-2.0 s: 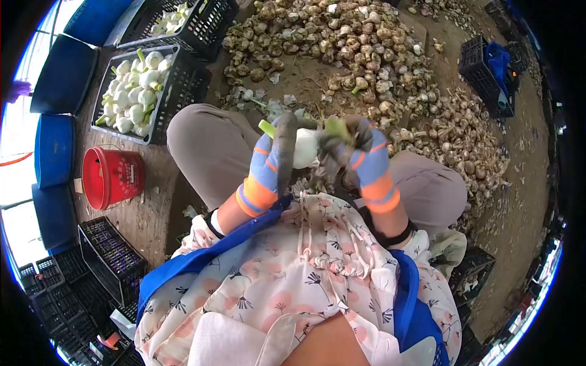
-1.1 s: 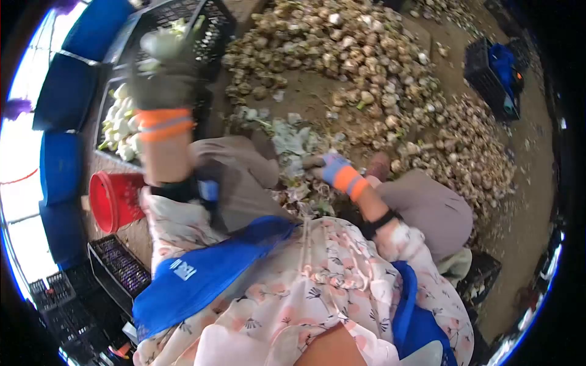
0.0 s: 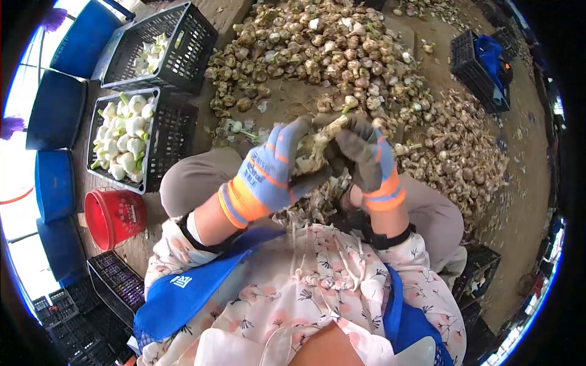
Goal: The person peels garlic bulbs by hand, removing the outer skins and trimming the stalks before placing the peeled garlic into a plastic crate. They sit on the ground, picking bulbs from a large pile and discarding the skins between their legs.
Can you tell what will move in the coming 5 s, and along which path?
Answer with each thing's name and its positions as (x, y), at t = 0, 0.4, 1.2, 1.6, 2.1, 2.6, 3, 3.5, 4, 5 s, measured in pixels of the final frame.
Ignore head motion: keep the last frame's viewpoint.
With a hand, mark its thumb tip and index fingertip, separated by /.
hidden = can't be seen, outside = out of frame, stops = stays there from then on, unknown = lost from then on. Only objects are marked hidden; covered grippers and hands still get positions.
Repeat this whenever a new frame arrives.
garlic bulb with stalk: (311, 159) (313, 231) (326, 216) (314, 234) (303, 231) (293, 228) (286, 210) (286, 211) (261, 187) hidden
left hand: (316, 177)/(305, 121) (330, 254)/(320, 204) (335, 267)/(305, 185) (283, 196)/(323, 196) (291, 233)/(313, 199) (289, 224)/(303, 200) (274, 193)/(284, 171) (274, 191)/(284, 179) (231, 156)/(263, 144) (243, 66)/(253, 63)
right hand: (337, 137)/(330, 130) (340, 226)/(332, 208) (335, 242)/(342, 231) (366, 244)/(356, 230) (303, 250)/(299, 217) (315, 219)/(316, 212) (299, 227)/(307, 211) (315, 203)/(321, 199) (330, 172)/(315, 162) (329, 102)/(330, 101)

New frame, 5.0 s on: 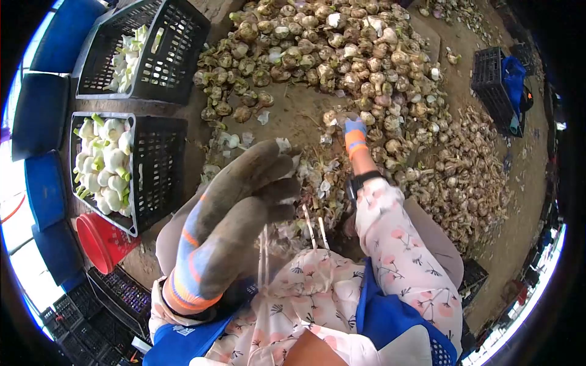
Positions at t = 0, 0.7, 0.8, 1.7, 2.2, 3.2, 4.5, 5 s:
garlic bulb with stalk: (331, 118) (327, 360) outside (331, 360) (330, 346) (313, 358) stops
left hand: (255, 204)/(266, 150) (334, 333)/(331, 330) (333, 335)/(331, 334) (325, 349)/(338, 324) (338, 342)/(340, 304) (296, 349)/(322, 311) (327, 340)/(309, 310) (301, 335)/(316, 311)
right hand: (343, 119)/(343, 116) (356, 329)/(349, 310) (350, 347)/(341, 329) (349, 326)/(365, 326) (353, 315)/(359, 301) (342, 333)/(333, 315) (323, 330)/(323, 314) (326, 327)/(325, 321)

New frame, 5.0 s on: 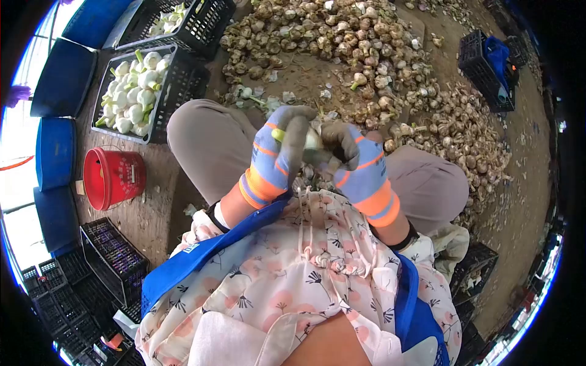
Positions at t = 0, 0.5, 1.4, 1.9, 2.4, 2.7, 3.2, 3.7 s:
garlic bulb with stalk: (308, 141) (296, 138) hidden hidden hidden hidden hidden hidden
large garlic bulb with thick stalk: hidden hidden hidden (347, 72) (342, 118) (327, 131) (334, 129) (299, 144)
left hand: (295, 118)/(311, 117) (293, 114)/(305, 91) outside (320, 50)/(319, 23) (341, 149)/(344, 86) (325, 117)/(340, 120) (331, 125)/(338, 116) (259, 98)/(319, 105)
right hand: (324, 151)/(322, 140) (331, 135)/(330, 125) (372, 109)/(379, 108) (368, 80)/(369, 76) (369, 108)/(356, 102) (359, 141)/(360, 119) (375, 151)/(364, 138) (365, 139)/(362, 125)

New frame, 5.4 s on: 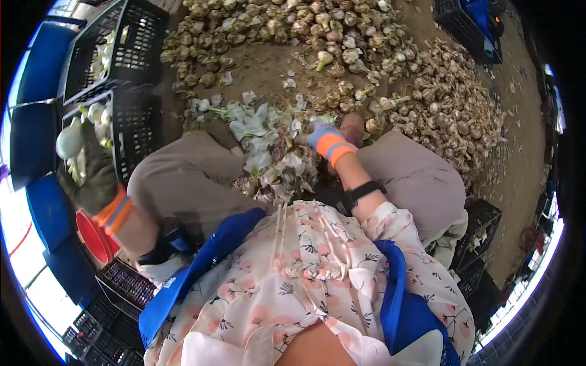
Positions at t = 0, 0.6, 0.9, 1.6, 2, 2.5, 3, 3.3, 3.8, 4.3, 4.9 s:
pinkish garlic bulb with stalk: hidden (310, 86) (279, 182) (293, 253) (282, 221) (291, 217) (261, 232) (264, 242) (261, 238) (263, 262) (266, 232)
left hand: (61, 149)/(75, 111) (243, 111)/(230, 75) (296, 193)/(267, 140) (319, 274)/(295, 218) (299, 234)/(280, 192) (262, 219)/(292, 195) (219, 213)/(268, 197) (254, 234)/(262, 213) (250, 231)/(258, 208) (253, 275)/(275, 232) (245, 233)/(258, 201)
right hand: (310, 137)/(315, 129) (324, 90)/(324, 83) (321, 174)/(307, 151) (325, 257)/(324, 234) (318, 226)/(313, 211) (357, 232)/(349, 202) (325, 181)/(329, 166) (284, 242)/(278, 227) (282, 253)/(270, 224) (276, 250)/(270, 235) (308, 201)/(299, 184)

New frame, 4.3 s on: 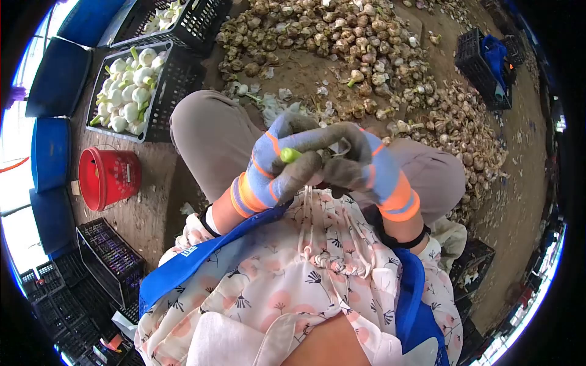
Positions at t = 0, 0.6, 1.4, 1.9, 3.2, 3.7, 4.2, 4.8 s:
pinkish garlic bulb with stalk: (313, 165) (314, 151) (299, 122) (246, 81) hidden hidden hidden hidden
garlic bulb with thin green stalk: (356, 76) (356, 76) (356, 76) (356, 76) (350, 64) (337, 112) (340, 151) (338, 132)
left hand: (311, 158)/(330, 138) (303, 134)/(317, 118) (283, 100)/(294, 78) (227, 69)/(242, 46) (302, 18)/(295, 20) (311, 94)/(325, 87) (317, 119)/(334, 109) (304, 99)/(339, 105)
right hand: (330, 150)/(322, 145) (355, 128)/(347, 120) (354, 120)/(344, 109) (335, 97)/(319, 98) (349, 68)/(353, 64) (376, 118)/(360, 104) (341, 144)/(342, 123) (358, 129)/(355, 113)

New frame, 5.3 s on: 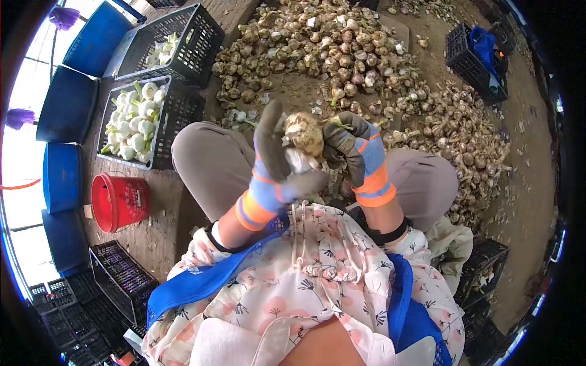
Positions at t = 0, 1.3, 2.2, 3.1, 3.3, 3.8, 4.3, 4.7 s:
garlic bulb with thin green stalk: (304, 133) (269, 136) (260, 165) (248, 153) (244, 157) (251, 162) (245, 151) (212, 81)
left hand: (315, 162)/(282, 106) (255, 103)/(292, 104) (283, 149)/(292, 134) (258, 125)/(274, 126) (258, 131)/(276, 137) (268, 142)/(275, 141) (262, 126)/(286, 130) (194, 74)/(217, 68)
right hand: (331, 137)/(325, 132) (340, 154)/(331, 140) (296, 156)/(294, 158) (298, 152)/(295, 141) (297, 153)/(295, 140) (293, 169)/(290, 159) (308, 159)/(310, 151) (310, 161)/(309, 153)

